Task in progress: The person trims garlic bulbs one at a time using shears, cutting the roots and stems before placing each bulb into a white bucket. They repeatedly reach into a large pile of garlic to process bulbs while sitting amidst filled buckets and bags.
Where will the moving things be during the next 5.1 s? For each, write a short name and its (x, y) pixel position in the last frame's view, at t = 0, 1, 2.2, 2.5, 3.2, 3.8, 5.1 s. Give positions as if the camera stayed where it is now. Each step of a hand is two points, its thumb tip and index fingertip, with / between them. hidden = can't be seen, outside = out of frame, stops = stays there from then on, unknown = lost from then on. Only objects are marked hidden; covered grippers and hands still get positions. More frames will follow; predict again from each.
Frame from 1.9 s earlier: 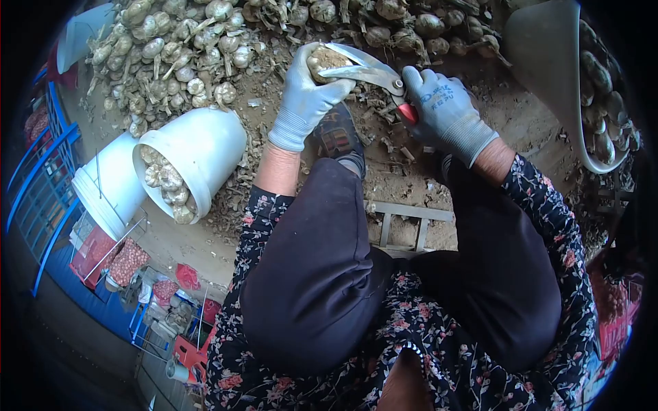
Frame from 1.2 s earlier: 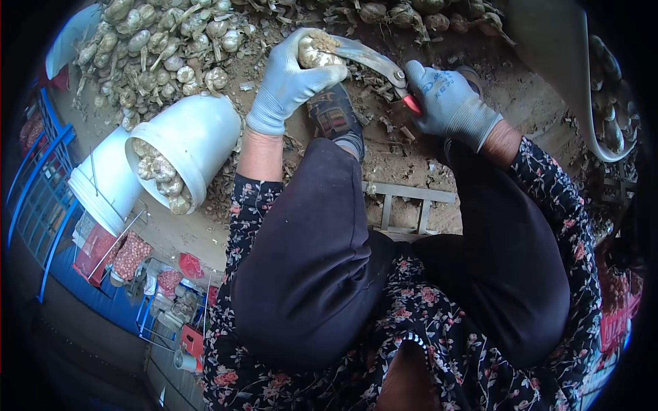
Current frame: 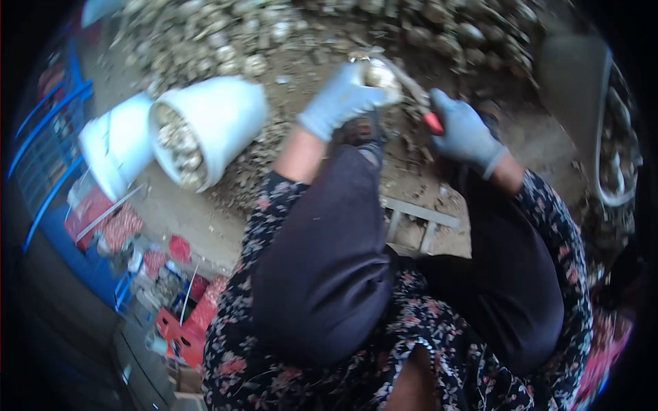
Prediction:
red-handled metal shears: (421, 99) (449, 93) (446, 97) (440, 96) (427, 90) (443, 97) (448, 96)
garlic bulb: hidden hidden (349, 51) (360, 51) (371, 52) hidden hidden
left hand: (396, 99)/(395, 83) (385, 17)/outside (365, 59)/(340, 46) (363, 57)/(353, 32) (391, 72)/(366, 30) (167, 132)/(149, 127) outside
right hand: (430, 127)/(435, 106) (441, 120)/(453, 112) (445, 115)/(456, 109) (441, 118)/(452, 109) (440, 116)/(446, 97) (445, 118)/(455, 111) (446, 116)/(457, 105)

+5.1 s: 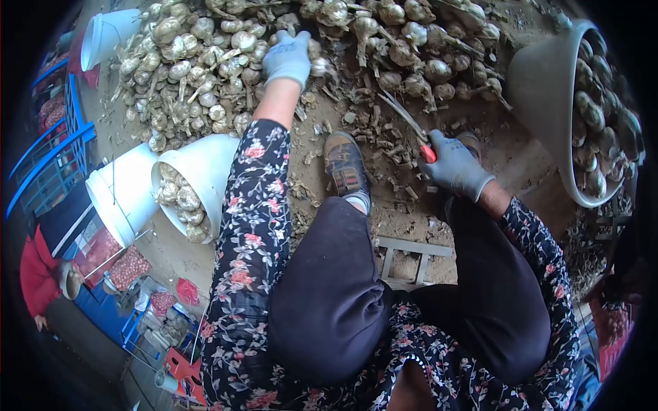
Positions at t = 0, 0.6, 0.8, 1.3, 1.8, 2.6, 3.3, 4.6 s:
red-handled metal shears: (422, 138) (404, 109) (404, 110) (395, 113) (401, 131) (408, 136) (404, 133) (422, 133)
garlic bulb with loose skin: (311, 48) (323, 76) (320, 78) (333, 89) (341, 102) (359, 105) (351, 113) (164, 171)
left hand: (299, 51)/(306, 38) (338, 97)/(323, 62) (336, 97)/(319, 66) (354, 113)/(331, 75) (361, 129)/(353, 99) (375, 128)/(370, 102) (371, 144)/(357, 102) (166, 165)/(154, 171)
right hand: (421, 158)/(432, 144) (414, 135)/(419, 116) (411, 137)/(417, 109) (402, 133)/(412, 106) (409, 160)/(414, 134) (414, 164)/(422, 141) (415, 157)/(420, 140) (413, 156)/(424, 169)

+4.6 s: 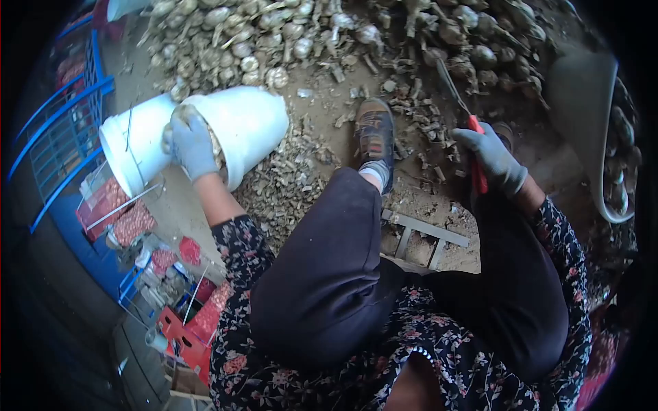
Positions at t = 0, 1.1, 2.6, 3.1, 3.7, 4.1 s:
red-handled metal shears: (466, 111) (461, 101) (452, 123) (455, 115) (436, 89) (435, 90)
small garlic bulb: (368, 35) (394, 60) (331, 89) hidden hidden hidden
garlic bulb: hidden hidden hidden hidden (357, 38) (375, 53)
left hand: (189, 107)/(174, 114) (408, 69)/(402, 55) (353, 96)/(343, 81) (262, 41)/(253, 42) (368, 56)/(360, 28) (390, 71)/(386, 51)
right hand: (454, 132)/(462, 148) (450, 124)/(462, 125) (454, 144)/(460, 131) (455, 139)/(464, 130) (442, 116)/(452, 98) (441, 117)/(452, 93)

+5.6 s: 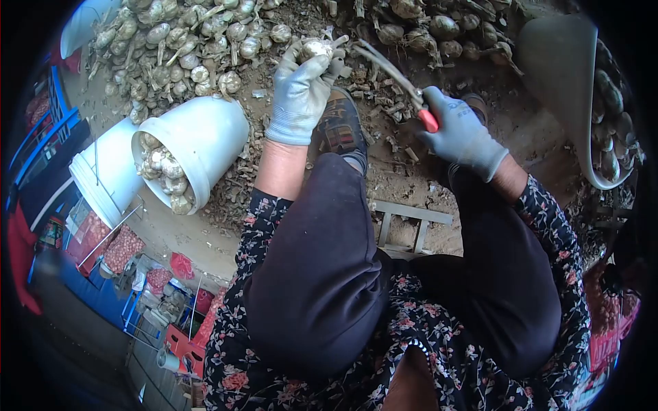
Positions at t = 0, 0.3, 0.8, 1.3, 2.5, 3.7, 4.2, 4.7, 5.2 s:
red-handled metal shears: (416, 96) (396, 91) (412, 87) (422, 91) (403, 46) (411, 66) (424, 75) (420, 66) (412, 51)
garlic bulb: (317, 50) (335, 60) hidden hidden hidden hidden hidden hidden hidden
garlic bulb: hidden hidden hidden hidden (324, 12) (198, 79) hidden hidden hidden
large garlic bulb: hidden hidden hidden hidden hidden hidden hidden outside (333, 20)
left hand: (322, 58)/(318, 40) (343, 67)/(340, 52) (281, 32)/(277, 20) (134, 170)/(142, 170) (360, 40)/(332, 7) (207, 66)/(193, 60) outside (343, 7)/outside (360, 28)/(343, 19)
right hand: (415, 125)/(427, 106) (400, 115)/(412, 102) (416, 118)/(416, 96) (422, 122)/(434, 107) (415, 70)/(423, 44) (405, 101)/(418, 121) (415, 106)/(425, 117) (412, 98)/(423, 84) (409, 83)/(407, 80)

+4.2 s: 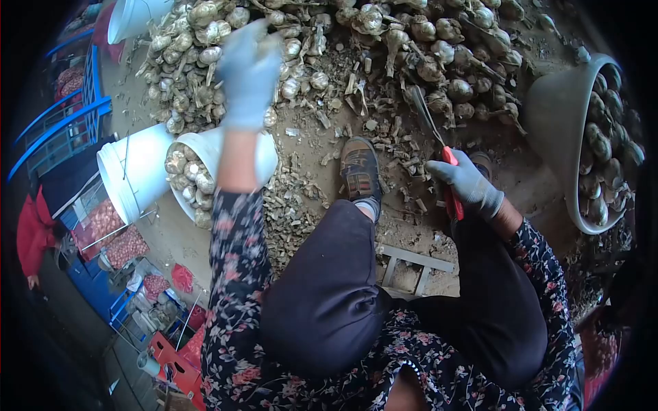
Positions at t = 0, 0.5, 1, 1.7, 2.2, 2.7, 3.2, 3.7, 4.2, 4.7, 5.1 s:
red-handled metal shears: (438, 137) (435, 127) (430, 114) (414, 104) (420, 136) (438, 145) (449, 156) (467, 145) (445, 127) (437, 150) (438, 146)
large garlic bulb: hidden (357, 53) (368, 80) (390, 123) (366, 110) (304, 127) hidden hidden hidden hidden hidden
garlic bulb: hidden hidden hidden hidden hidden hidden hidden (418, 68) (405, 93) (367, 95) (356, 99)
left hand: (277, 38)/(266, 25) (378, 69)/(357, 46) (390, 91)/(376, 79) (404, 154)/(391, 103) (388, 133)/(354, 89) (320, 141)/(294, 120) (188, 174)/(172, 180) (420, 82)/(412, 61) (418, 113)/(403, 75) (368, 112)/(372, 80) (356, 94)/(360, 80)
right hand: (428, 163)/(435, 173) (426, 156)/(437, 143) (425, 142)/(424, 139) (410, 129)/(402, 131) (426, 159)/(434, 135) (439, 163)/(446, 156) (446, 176)/(458, 170) (455, 163)/(462, 163) (447, 147)/(460, 130) (429, 178)/(433, 158) (427, 167)/(435, 175)

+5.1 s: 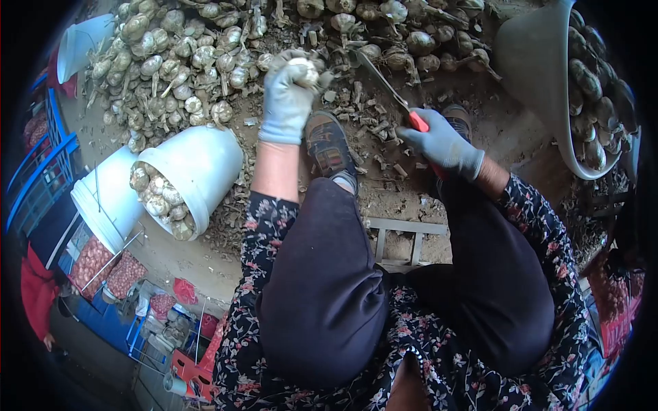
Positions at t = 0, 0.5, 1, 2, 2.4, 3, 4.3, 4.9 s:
red-handled metal shears: (403, 104) (422, 92) (403, 88) (386, 109) (409, 109) (434, 113) (414, 121) (417, 129)
garlic bulb: (302, 72) (311, 72) (320, 73) hidden hidden hidden hidden hidden
small garlic bulb: hidden (334, 36) (338, 63) (247, 111) hidden hidden hidden hidden
garlic bulb with long stem: (370, 54) (370, 54) hidden hidden hidden (350, 52) (321, 66) (374, 102)
left hand: (301, 66)/(303, 51) (341, 38)/(332, 29) (353, 78)/(327, 42) (261, 113)/(247, 95) (148, 213)/(149, 218) (359, 64)/(348, 46) (330, 79)/(322, 55) (367, 89)/(366, 70)
right hand: (395, 129)/(406, 136) (420, 115)/(431, 109) (419, 113)/(422, 93) (386, 145)/(394, 152) (404, 140)/(417, 147) (431, 137)/(439, 122) (406, 151)/(414, 148) (412, 158)/(423, 160)

